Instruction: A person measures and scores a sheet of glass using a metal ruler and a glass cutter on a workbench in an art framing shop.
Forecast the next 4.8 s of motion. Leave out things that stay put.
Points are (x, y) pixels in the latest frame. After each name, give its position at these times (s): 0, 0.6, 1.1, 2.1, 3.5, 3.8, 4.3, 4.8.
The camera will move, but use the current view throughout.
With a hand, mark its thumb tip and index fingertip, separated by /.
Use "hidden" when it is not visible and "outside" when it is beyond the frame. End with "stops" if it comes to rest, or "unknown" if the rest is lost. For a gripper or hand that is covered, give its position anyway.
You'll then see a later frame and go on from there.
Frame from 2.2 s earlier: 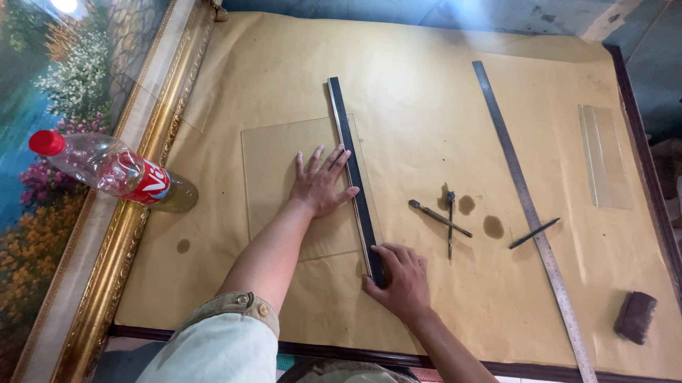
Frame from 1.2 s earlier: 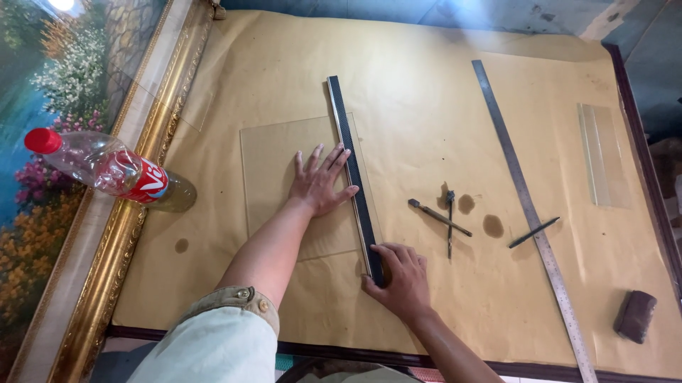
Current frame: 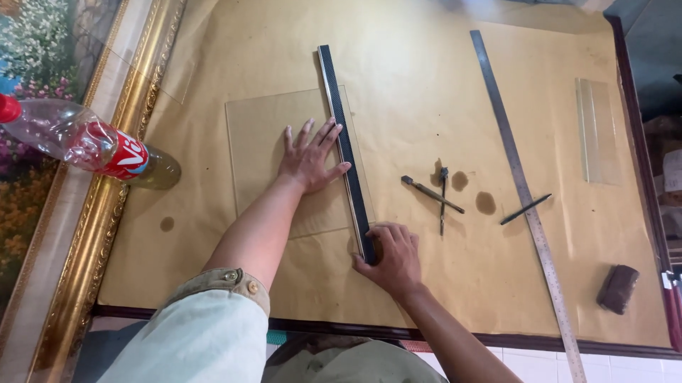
thin dark oil swab: (442, 200) (442, 200) (442, 200) (442, 200) (379, 217) (369, 176) (347, 85) (373, 207)
right hand: (357, 261)/(369, 236) (359, 259)/(369, 235) (360, 260)/(369, 235) (353, 259)/(364, 233) (379, 227)/(381, 215) (367, 180)/(366, 172) (346, 91)/(344, 86) (373, 215)/(371, 206)

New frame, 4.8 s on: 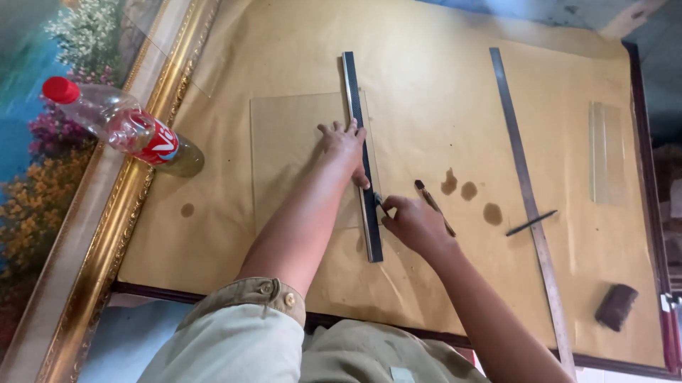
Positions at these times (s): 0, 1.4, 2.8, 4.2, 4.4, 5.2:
thin dark oil swab: (388, 213) (470, 220) stops
brass-handled glass cutter: (434, 206) (404, 227) (396, 221) (399, 149) (409, 185) (387, 230)
right hand: (387, 220)/(385, 211) (397, 223)/(396, 218) (389, 221)/(390, 220) (391, 147)/(395, 142) (399, 186)/(403, 174) (367, 254)/(383, 230)

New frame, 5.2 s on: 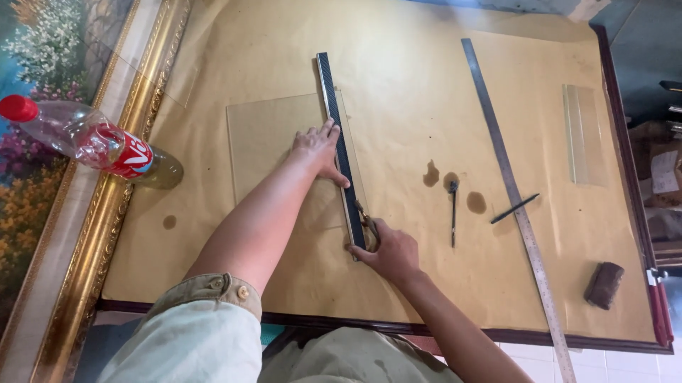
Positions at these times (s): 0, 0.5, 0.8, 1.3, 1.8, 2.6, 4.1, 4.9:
brass-handled glass cutter: (369, 223) (369, 226) (370, 227) (370, 229) (370, 231) (369, 232) (342, 117) (330, 84)
right hand: (351, 249)/(366, 224) (350, 252)/(369, 224) (350, 252)/(369, 225) (350, 251)/(368, 224) (349, 253)/(368, 225) (351, 257)/(368, 225) (343, 121)/(346, 120) (341, 83)/(339, 84)

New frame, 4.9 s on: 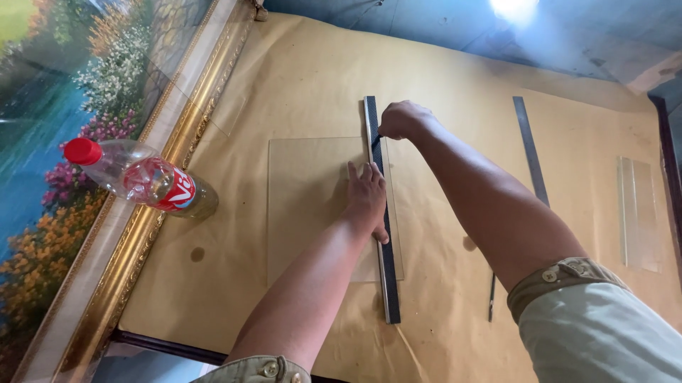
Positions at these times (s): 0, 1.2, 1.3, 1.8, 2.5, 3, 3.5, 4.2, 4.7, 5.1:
black straightedge with silver edge: (380, 205) (379, 204) (380, 201) (380, 201) (406, 185) (426, 183) stops
brass-handled glass cutter: (382, 133) (390, 170) (391, 193) (406, 299) (460, 269) (492, 275) stops
narrow clear glass strip: hidden hidden hidden hidden hidden hidden hidden (420, 208) (566, 198) (654, 227)
left hand: (389, 243)/(380, 180) (387, 242)/(380, 178) (388, 244)/(381, 177) (388, 245)/(384, 183) (367, 264)/(344, 231) (304, 261)/(270, 242) (273, 240)/(272, 245) (275, 227)/(249, 213) (429, 257)/(415, 229) (554, 285)/(535, 253)
right hand: (390, 131)/(387, 130) (386, 172)/(391, 173) (388, 195)/(393, 196) (401, 298)/(404, 296) (438, 284)/(451, 278) (418, 265)/(429, 245) (410, 253)/(407, 240) (421, 255)/(422, 244) (520, 253)/(524, 247) (630, 270)/(634, 263)

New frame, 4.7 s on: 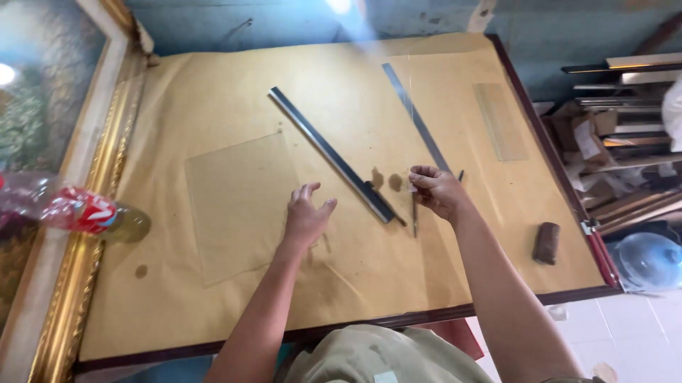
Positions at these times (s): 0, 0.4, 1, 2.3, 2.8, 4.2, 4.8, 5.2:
black straightedge with silver edge: (331, 154) (331, 154) (331, 154) (323, 149) (329, 155) (321, 145) (467, 152) (470, 150)
clear glass sheet: (247, 206) (247, 206) (247, 206) (248, 203) (250, 202) (263, 207) stops
brass-handled glass cutter: (387, 205) (387, 205) (387, 205) (387, 205) (387, 205) (387, 205) (387, 205) (418, 175)
narrow clear glass strip: (424, 122) (504, 125) (506, 130) (497, 126) stops
left hand: (333, 200)/(318, 184) (429, 186)/(415, 170) (474, 170)/(462, 156) (236, 232)/(228, 222) (267, 236)/(252, 211) (255, 201)/(229, 187) (388, 207)/(376, 185) (430, 188)/(414, 177)
right hand: (408, 176)/(411, 171) (500, 164)/(503, 158) (514, 163)/(516, 155) (356, 199)/(355, 193) (339, 217)/(337, 210) (357, 180)/(361, 165) (481, 211)/(492, 197) (475, 208)/(472, 199)

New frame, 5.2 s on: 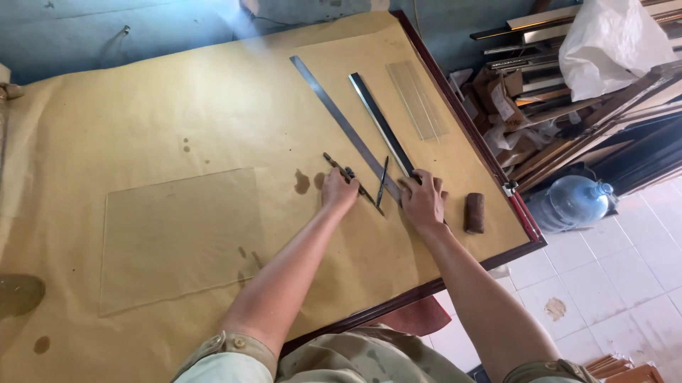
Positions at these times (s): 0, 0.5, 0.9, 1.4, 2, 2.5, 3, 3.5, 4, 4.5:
black straightedge with silver edge: (389, 135) (391, 150) stops
clear glass sheet: (183, 236) (183, 236) (183, 236) (183, 236) (183, 236) (183, 236) (183, 236) (202, 226) (204, 233) (232, 188)
thin dark oil swab: (365, 193) (365, 193) (383, 178) (344, 171) (83, 335) (20, 367) (12, 377) stops
brass-handled glass cutter: (340, 170) (365, 163) (357, 163) (332, 181) (35, 372) outside outside stops
black pen: (382, 182) (391, 177) (384, 175) (342, 170) (72, 337) (10, 367) (15, 371) stops
left hand: (356, 182)/(339, 172) (375, 171)/(358, 161) (375, 188)/(374, 173) (328, 196)/(321, 188) outside/(42, 382) outside (127, 263)/(111, 250) (139, 224)/(115, 232) (127, 227)/(126, 228) (118, 171)/(125, 173)
right hand: (406, 192)/(402, 182) (399, 182)/(402, 177) (383, 189)/(393, 182) (337, 179)/(342, 179) (60, 359)/(79, 348) outside/(34, 361) (231, 220)/(237, 215) (253, 209)/(264, 202) (269, 206)/(277, 199) (348, 179)/(348, 176)

